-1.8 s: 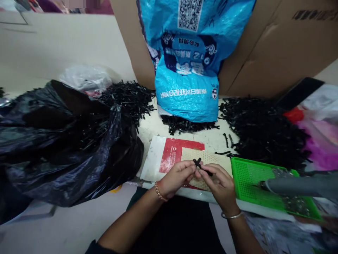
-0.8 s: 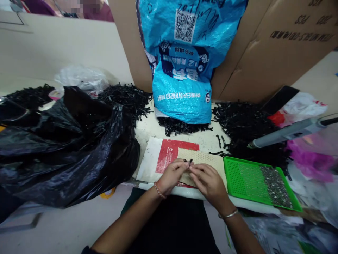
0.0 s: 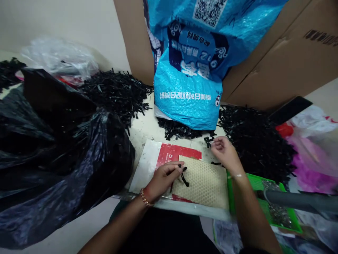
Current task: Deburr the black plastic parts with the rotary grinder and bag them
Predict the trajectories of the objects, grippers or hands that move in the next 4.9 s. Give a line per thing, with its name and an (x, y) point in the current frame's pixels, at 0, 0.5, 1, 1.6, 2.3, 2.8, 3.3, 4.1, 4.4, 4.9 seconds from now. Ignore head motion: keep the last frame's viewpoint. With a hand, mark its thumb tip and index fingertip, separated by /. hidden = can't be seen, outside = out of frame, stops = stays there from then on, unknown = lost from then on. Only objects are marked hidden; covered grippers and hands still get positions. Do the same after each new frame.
curved black plastic strip: (184, 179) (193, 199) (201, 227) (203, 229) (200, 220) (200, 217) (199, 216) (195, 212) (195, 213) (199, 214)
curved black plastic strip: (183, 170) (190, 186) (198, 207) (205, 216) (203, 208) (202, 205) (202, 204) (198, 196) (198, 196) (198, 192)
black plastic cross piece: (208, 141) (193, 177) (200, 200) (204, 197) (201, 190) (201, 188) stops
left hand: (184, 169)/(185, 174) (195, 192)/(196, 199) (208, 218)/(198, 228) (210, 222)/(208, 223) (207, 211)/(203, 215) (206, 207)/(203, 212) (206, 205)/(202, 211) (202, 202)/(202, 197) (203, 203)/(201, 201) (206, 202)/(200, 202)
right hand: (210, 147)/(212, 142) (198, 187)/(198, 175) (205, 206)/(197, 194) (208, 200)/(203, 188) (206, 189)/(203, 182) (206, 186)/(202, 179) (206, 186)/(202, 179) (206, 185)/(202, 179) (205, 186)/(201, 180) (204, 191)/(206, 180)

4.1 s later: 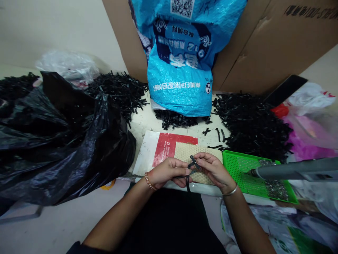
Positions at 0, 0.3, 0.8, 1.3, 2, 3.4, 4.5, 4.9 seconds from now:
grey rotary grinder: (298, 170) (298, 170) (298, 170) (298, 170) (298, 170) (301, 157) (302, 154) (280, 150)
curved black plastic strip: (187, 183) (188, 183) (191, 183) (192, 184) (190, 174) (213, 170) stops
curved black plastic strip: (190, 170) (190, 170) (190, 166) (190, 166) (184, 158) (215, 156) stops
black plastic cross piece: (193, 162) (193, 163) (195, 162) (194, 161) (188, 163) (216, 164) (215, 165) (214, 165)
left hand: (193, 172)/(195, 172) (193, 174)/(194, 175) (196, 171)/(193, 175) (195, 172)/(193, 174) (191, 166)/(188, 165) (221, 164)/(215, 164) stops
right hand: (197, 160)/(195, 157) (196, 161)/(194, 158) (196, 165)/(198, 157) (195, 164)/(197, 152) (192, 172)/(192, 168) (262, 153)/(261, 151) (265, 149)/(258, 143) (249, 145)/(245, 142)

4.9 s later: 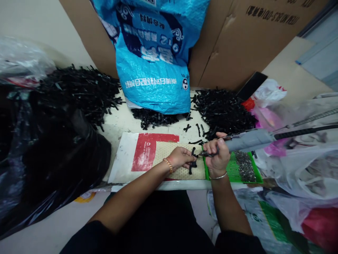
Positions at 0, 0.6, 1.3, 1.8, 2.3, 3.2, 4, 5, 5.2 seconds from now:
grey rotary grinder: (240, 143) (238, 142) (229, 140) (273, 150) (255, 147) (250, 146) (238, 151) (237, 155) (237, 155)
right hand: (220, 139)/(218, 136) (218, 139)/(216, 136) (207, 142)/(206, 141) (246, 144)/(245, 140) (236, 143)/(237, 140) (231, 143)/(231, 142) (218, 147)/(215, 143) (217, 151)/(216, 146) (217, 151)/(215, 146)

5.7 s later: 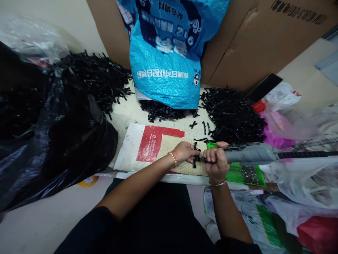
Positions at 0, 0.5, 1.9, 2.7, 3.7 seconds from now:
grey rotary grinder: (243, 154) (232, 150) (272, 151) (243, 143) (243, 147)
right hand: (219, 149)/(218, 146) (214, 152)/(213, 143) (252, 143)/(254, 137) (224, 138)/(222, 136) (221, 142)/(221, 138)

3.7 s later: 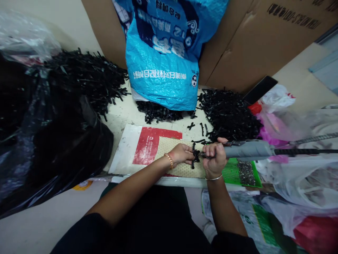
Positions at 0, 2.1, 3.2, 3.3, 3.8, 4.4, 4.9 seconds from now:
grey rotary grinder: (241, 150) hidden hidden (266, 139) stops
curved black plastic strip: hidden hidden hidden (111, 96) (141, 163) (147, 157) (159, 158)
black plastic cross piece: hidden hidden (184, 123) (186, 123) (175, 130) (166, 132) (166, 132)
left hand: (198, 159)/(198, 155) (146, 112)/(146, 97) (112, 93)/(114, 83) (120, 103)/(121, 95) (146, 157)/(152, 145) (149, 148)/(157, 147) (158, 156)/(162, 157)
right hand: (219, 144)/(219, 140) (191, 130)/(187, 122) (190, 126)/(187, 127) (191, 124)/(188, 125) (180, 131)/(180, 129) (190, 118)/(187, 118) (200, 93)/(198, 89)

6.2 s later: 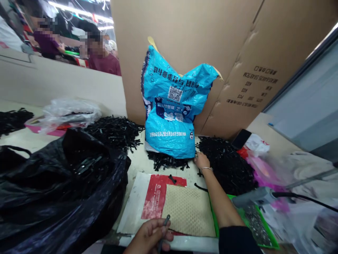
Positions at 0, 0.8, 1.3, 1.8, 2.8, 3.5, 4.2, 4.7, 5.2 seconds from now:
curved black plastic strip: (164, 231) (175, 179) (168, 184) (155, 192) (177, 194) (180, 195) (170, 190) (173, 197) (170, 196)
curved black plastic strip: hidden hidden hidden (191, 176) (182, 200) (182, 200) (174, 201) (177, 209) (173, 208)
left hand: (169, 225)/(170, 226) (180, 173)/(177, 181) (167, 167)/(172, 168) (163, 194)/(165, 187) (180, 201)/(181, 199) (181, 200)/(182, 199) (171, 192)/(172, 195) (173, 197)/(176, 201) (171, 197)/(173, 202)
right hand: (195, 158)/(195, 155) (187, 171)/(185, 169) unknown

